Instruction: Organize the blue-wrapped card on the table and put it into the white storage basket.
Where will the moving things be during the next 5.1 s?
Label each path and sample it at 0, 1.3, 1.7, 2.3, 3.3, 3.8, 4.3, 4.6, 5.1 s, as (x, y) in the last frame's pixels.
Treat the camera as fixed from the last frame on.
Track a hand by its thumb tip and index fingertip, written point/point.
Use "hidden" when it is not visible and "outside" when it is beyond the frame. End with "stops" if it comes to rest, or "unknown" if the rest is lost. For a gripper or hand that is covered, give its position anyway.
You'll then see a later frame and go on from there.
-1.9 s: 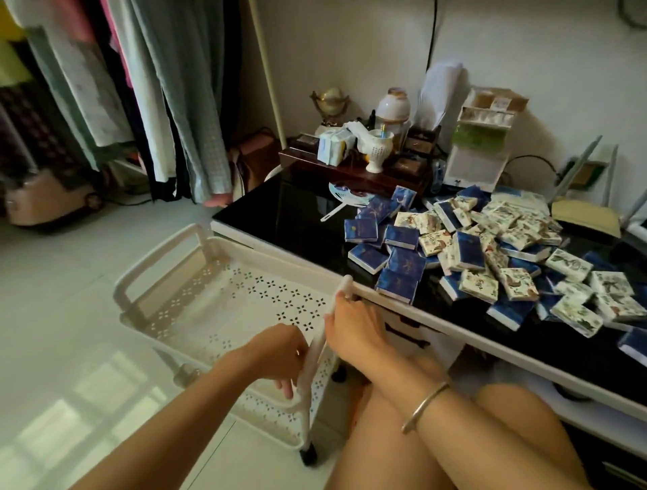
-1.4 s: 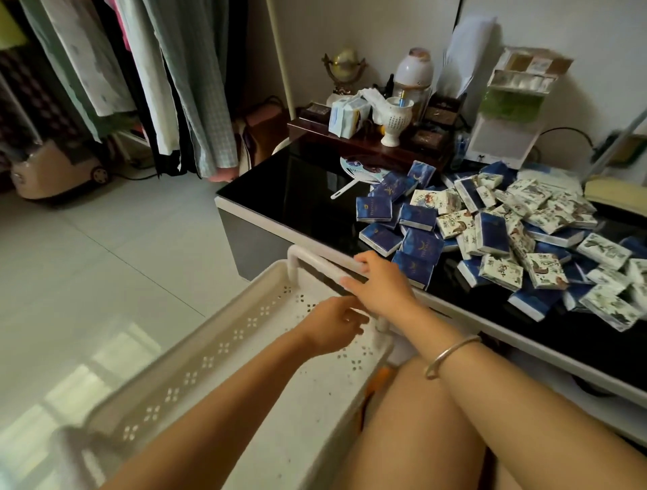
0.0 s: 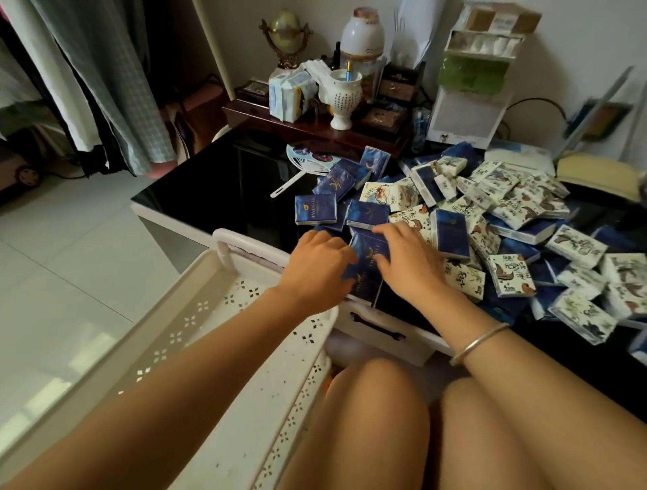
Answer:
blue-wrapped card pack: (370, 249) (302, 300) (321, 315) (325, 315) (320, 327) stops
blue-wrapped card pack: (361, 283) (263, 303) (292, 316) (311, 310) (306, 320) stops
blue-wrapped card pack: (367, 214) (367, 214) (367, 214) (367, 214) (367, 214) (358, 214) (367, 196) (340, 233) (291, 267)
blue-wrapped card pack: (324, 243) (324, 243) (324, 243) (324, 243) (324, 243) (336, 242) (316, 204) (298, 225) (244, 280)
blue-wrapped card pack: (315, 209) (315, 209) (315, 209) (315, 209) (315, 209) (296, 210) (290, 214) stops
left hand: (355, 276)/(355, 257) (261, 319)/(256, 257) (280, 327)/(297, 257) (307, 311)/(304, 299) (311, 212)/(314, 211) (349, 258)/(316, 222) (299, 189)/(318, 207) (269, 206)/(304, 228) (216, 258)/(258, 281)
right hand: (376, 252)/(376, 223) (283, 296)/(306, 276) (307, 329)/(333, 294) (306, 331)/(333, 297) (377, 240)/(383, 216) (357, 221)/(365, 195) (356, 201)/(381, 186) (331, 239)/(357, 201) (268, 292)/(304, 234)

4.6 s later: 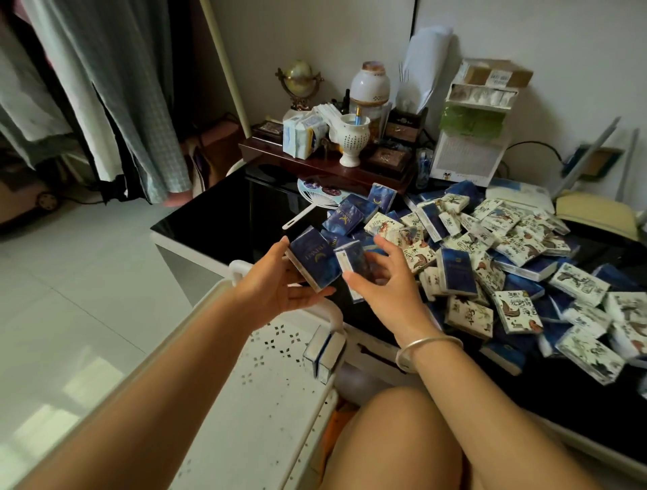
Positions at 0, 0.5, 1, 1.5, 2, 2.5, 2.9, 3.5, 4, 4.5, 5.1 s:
blue-wrapped card pack: (353, 267) (306, 300) (286, 326) (300, 345) (304, 345) stops
blue-wrapped card pack: (313, 259) (260, 311) (241, 323) (278, 327) (292, 332) (295, 335) stops
blue-wrapped card pack: (304, 247) (304, 247) (304, 247) (304, 247) (304, 247) (304, 247) (304, 247) (312, 244) (305, 232) (274, 282) (251, 314)
blue-wrapped card pack: (342, 247) (342, 247) (342, 247) (342, 247) (342, 247) (342, 247) (342, 247) (334, 253) (341, 245) (329, 269) (314, 297)
left hand: (287, 241)/(318, 262) (236, 289)/(273, 312) (223, 304)/(252, 306) (266, 333)/(268, 312) (292, 346)/(284, 332) (274, 344)/(289, 322) (273, 266)/(286, 254) (314, 256)/(302, 228) (308, 244)/(301, 219) (254, 267)/(279, 276) (243, 300)/(246, 316)
right hand: (344, 273)/(369, 237) (285, 324)/(321, 269) (272, 339)/(279, 294) (300, 347)/(304, 322) (302, 355)/(305, 319) (320, 316)/(319, 319) (355, 269)/(352, 262) (332, 264)/(336, 236) (339, 253)/(347, 241) (329, 272)/(339, 256) (309, 309)/(326, 257)

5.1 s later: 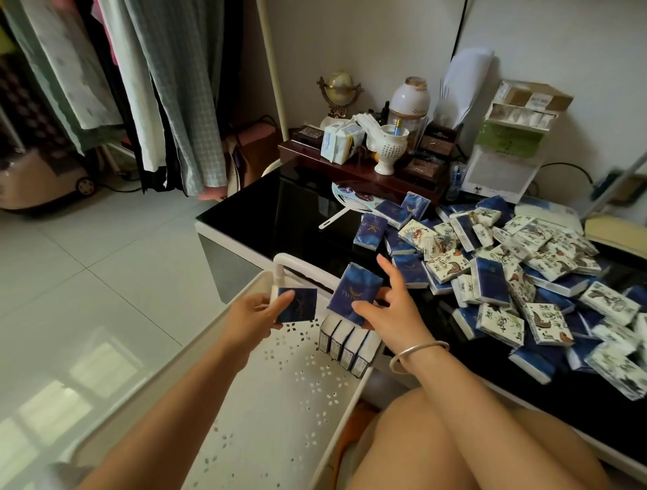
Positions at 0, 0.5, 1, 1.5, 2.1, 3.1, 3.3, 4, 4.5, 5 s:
blue-wrapped card pack: (295, 304) (321, 314) (320, 328) (317, 322) stops
blue-wrapped card pack: (355, 293) (328, 280) (306, 310) (310, 315) hidden (307, 313) stops
blue-wrapped card pack: (370, 231) (370, 231) (370, 231) (370, 231) (370, 231) (374, 237) (376, 239) (299, 275) (279, 297) (300, 306)
blue-wrapped card pack: (409, 271) (409, 271) (409, 271) (409, 271) (409, 271) (404, 268) (393, 280) (374, 280) (338, 297) (323, 296)
left hand: (290, 290)/(289, 305) (319, 324)/(319, 314) (297, 340)/(299, 330) (297, 329)/(302, 321) (357, 273)/(378, 268) (378, 249)/(368, 232) (384, 248)/(370, 238) (277, 276)/(281, 256) (280, 288)/(266, 271) (294, 301)/(293, 291)
right hand: (353, 303)/(371, 256) (338, 285)/(346, 270) (322, 282)/(309, 288) (329, 301)/(306, 297) (412, 285)/(402, 266) (397, 292)/(404, 274) (386, 300)/(391, 277) (356, 291)/(376, 246) (327, 309)/(350, 264) (314, 306)/(331, 274)

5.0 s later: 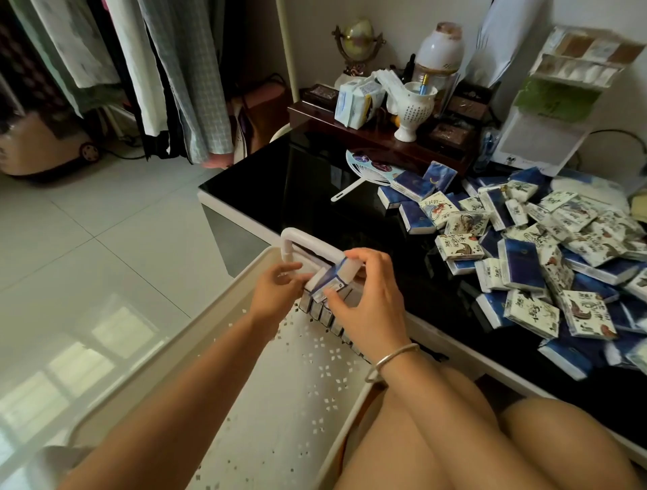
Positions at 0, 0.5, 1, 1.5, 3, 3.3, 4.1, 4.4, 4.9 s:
blue-wrapped card pack: (336, 279) (296, 278) (304, 284) (299, 284) stops
blue-wrapped card pack: (521, 265) (521, 265) (521, 265) (521, 265) (521, 265) (521, 265) (515, 258) (512, 271) (508, 297)
blue-wrapped card pack: (567, 357) (567, 357) (567, 357) (567, 357) (567, 357) (572, 355) (586, 349) (588, 351) (619, 344)
left hand: (303, 280)/(302, 269) (296, 299)/(287, 294) (297, 307)/(302, 289) (293, 296)/(295, 287) (382, 297)/(397, 289) (482, 299)/(493, 295) (516, 263)/(488, 231) (513, 274)/(480, 247) (492, 330)/(512, 291)
right hand: (325, 288)/(345, 253) (290, 290)/(297, 264) (303, 298)/(311, 272) (300, 290)/(310, 268) (424, 300)/(421, 280) (548, 342)/(550, 321) (563, 349)/(598, 343) (564, 351)/(607, 346) (634, 340)/(631, 343)

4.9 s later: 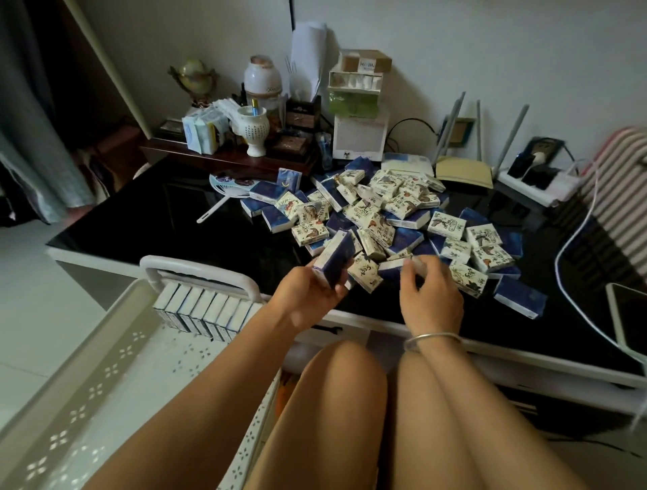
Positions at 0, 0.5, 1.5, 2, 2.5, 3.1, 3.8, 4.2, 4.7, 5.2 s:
blue-wrapped card pack: (335, 259) (251, 274) (88, 297) (127, 298) (122, 294) (106, 296) stops
blue-wrapped card pack: (399, 267) (288, 273) (122, 297) (144, 298) (140, 298) (121, 300) stops
blue-wrapped card pack: (267, 191) (267, 191) (267, 191) (267, 191) (267, 191) (267, 191) (267, 191) (263, 189) (255, 192) (194, 209)
blue-wrapped card pack: (277, 218) (277, 218) (277, 218) (277, 218) (277, 218) (277, 218) (277, 218) (269, 217) (266, 225) (246, 224)
left hand: (327, 287)/(339, 254) (254, 252)/(280, 269) (104, 310)/(102, 300) (155, 319)/(154, 293) (149, 318)/(154, 298) (130, 330)/(128, 304) (267, 230)/(271, 214) (255, 213)/(263, 178) (264, 203)/(245, 179) (211, 225)/(191, 198)
right hand: (408, 260)/(413, 264) (304, 232)/(307, 263) (134, 295)/(134, 282) (174, 305)/(170, 273) (175, 307)/(173, 276) (180, 302)/(174, 273) (304, 242)/(296, 225) (272, 219)/(269, 205) (272, 234)/(269, 217) (253, 220)/(256, 206)

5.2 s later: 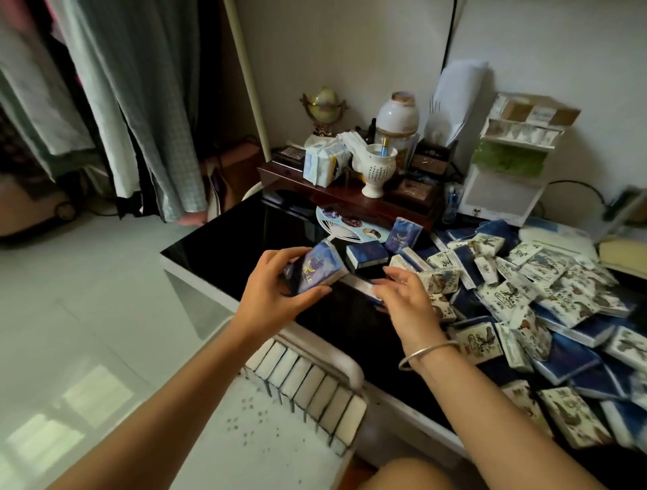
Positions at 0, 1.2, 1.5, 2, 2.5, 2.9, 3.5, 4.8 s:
blue-wrapped card pack: (316, 268) (208, 331) (229, 340) (220, 348) (217, 358) (220, 358) hidden (235, 341)
blue-wrapped card pack: (362, 287) (280, 311) (249, 300) (214, 324) (218, 345) (215, 350) (214, 342) (227, 335)
left hand: (329, 288)/(311, 248) (212, 333)/(212, 307) (238, 345)/(235, 323) (235, 364)/(243, 324) (222, 371)/(215, 342) (232, 375)/(231, 351) (217, 390)/(238, 365) (414, 393)/(412, 361)
right hand: (372, 286)/(379, 270) (284, 302)/(298, 307) (240, 291)/(257, 278) (209, 313)/(205, 304) (221, 326)/(209, 316) (234, 338)/(213, 333) (247, 355)/(224, 328) (479, 349)/(460, 298)

